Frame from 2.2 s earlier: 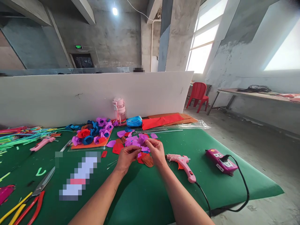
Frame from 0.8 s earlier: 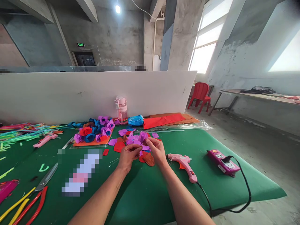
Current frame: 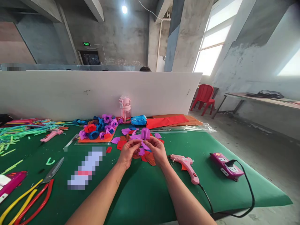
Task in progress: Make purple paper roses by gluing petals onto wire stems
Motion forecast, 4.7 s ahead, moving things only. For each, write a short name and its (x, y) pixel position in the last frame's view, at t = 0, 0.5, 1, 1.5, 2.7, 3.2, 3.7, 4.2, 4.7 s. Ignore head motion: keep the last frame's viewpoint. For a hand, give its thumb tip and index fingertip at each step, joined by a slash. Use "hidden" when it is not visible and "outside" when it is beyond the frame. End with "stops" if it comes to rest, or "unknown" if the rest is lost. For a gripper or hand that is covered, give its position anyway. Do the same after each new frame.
purple paper rose on wire stem: (145, 134) (141, 137) (140, 138) (140, 138) (140, 138) (140, 138) (139, 138) (138, 137) (136, 137)

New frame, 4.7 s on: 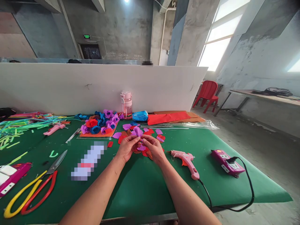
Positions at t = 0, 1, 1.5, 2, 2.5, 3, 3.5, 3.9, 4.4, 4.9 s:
purple paper rose on wire stem: (137, 133) (141, 133) (141, 133) (138, 132) (137, 132) (140, 137) (142, 139) (143, 139) (144, 138) (122, 128)
left hand: (140, 138)/(139, 137) (144, 139)/(143, 139) (145, 139)/(142, 140) (142, 138)/(139, 138) (140, 137)/(138, 138) (138, 137)/(138, 134) (141, 140)/(142, 137) (142, 141)/(143, 138) (143, 141)/(143, 139) (129, 131)/(129, 131)

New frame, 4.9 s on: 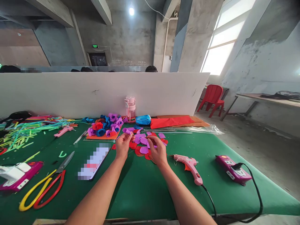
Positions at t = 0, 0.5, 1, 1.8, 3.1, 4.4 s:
purple paper rose on wire stem: (127, 131) (133, 133) (135, 133) (137, 132) (139, 137) (143, 141)
pink hot glue gun with black cord: (190, 164) (190, 164) (190, 164) (190, 164) (189, 165) (170, 153)
left hand: (133, 134)/(133, 134) (138, 138)/(139, 136) (140, 138)/(140, 138) (141, 139)/(140, 138) (142, 144)/(142, 143) (145, 148)/(145, 149)
right hand: (148, 140)/(146, 139) (144, 143)/(141, 141) (143, 144)/(141, 147) (143, 143)/(141, 148) (188, 168)/(196, 173) (163, 160)/(165, 161)

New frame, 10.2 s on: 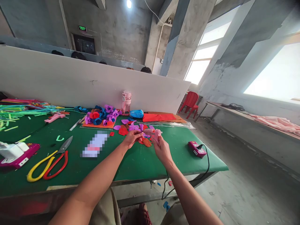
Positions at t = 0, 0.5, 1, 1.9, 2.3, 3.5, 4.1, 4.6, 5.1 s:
purple paper rose on wire stem: (141, 128) (141, 128) (141, 128) (141, 128) (141, 128) (141, 128) (132, 120) (137, 125) (132, 118)
pink hot glue gun with black cord: (156, 134) (156, 133) (155, 134) (155, 134) (156, 133) (155, 134) (171, 138) (170, 141) (170, 141)
left hand: (144, 134)/(143, 135) (144, 134)/(142, 134) (143, 133)/(143, 134) (144, 133)/(143, 134) (143, 133)/(143, 134) (143, 133)/(142, 134) (135, 124)/(136, 125) (138, 126)/(138, 126) (135, 123)/(134, 124)
right hand: (153, 139)/(153, 135) (153, 139)/(153, 135) (153, 138)/(152, 135) (153, 139)/(153, 135) (153, 138)/(153, 137) (152, 139)/(152, 140) (167, 139)/(169, 143) (152, 133)/(150, 137) (150, 138)/(148, 142)

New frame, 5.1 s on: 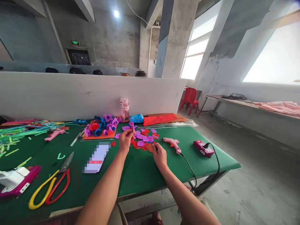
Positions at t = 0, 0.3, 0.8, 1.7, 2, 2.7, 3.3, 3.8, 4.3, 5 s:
purple paper rose on wire stem: (132, 126) (131, 126) (126, 129) (129, 150) (145, 155) (119, 139) (143, 148) (114, 140) (117, 141) (122, 142)
left hand: (135, 131)/(134, 132) (134, 131)/(134, 132) (133, 137)/(132, 137) (138, 165)/(136, 162) (148, 170)/(145, 167) (127, 150)/(121, 147) (149, 159)/(147, 162) (121, 150)/(119, 151) (123, 152)/(122, 152) (126, 152)/(125, 154)
right hand: (153, 144)/(152, 148) (156, 139)/(154, 140) (154, 142)/(151, 143) outside outside outside (146, 129)/(144, 129) (138, 130)/(134, 130) (143, 136)/(141, 137) (143, 136)/(141, 137)

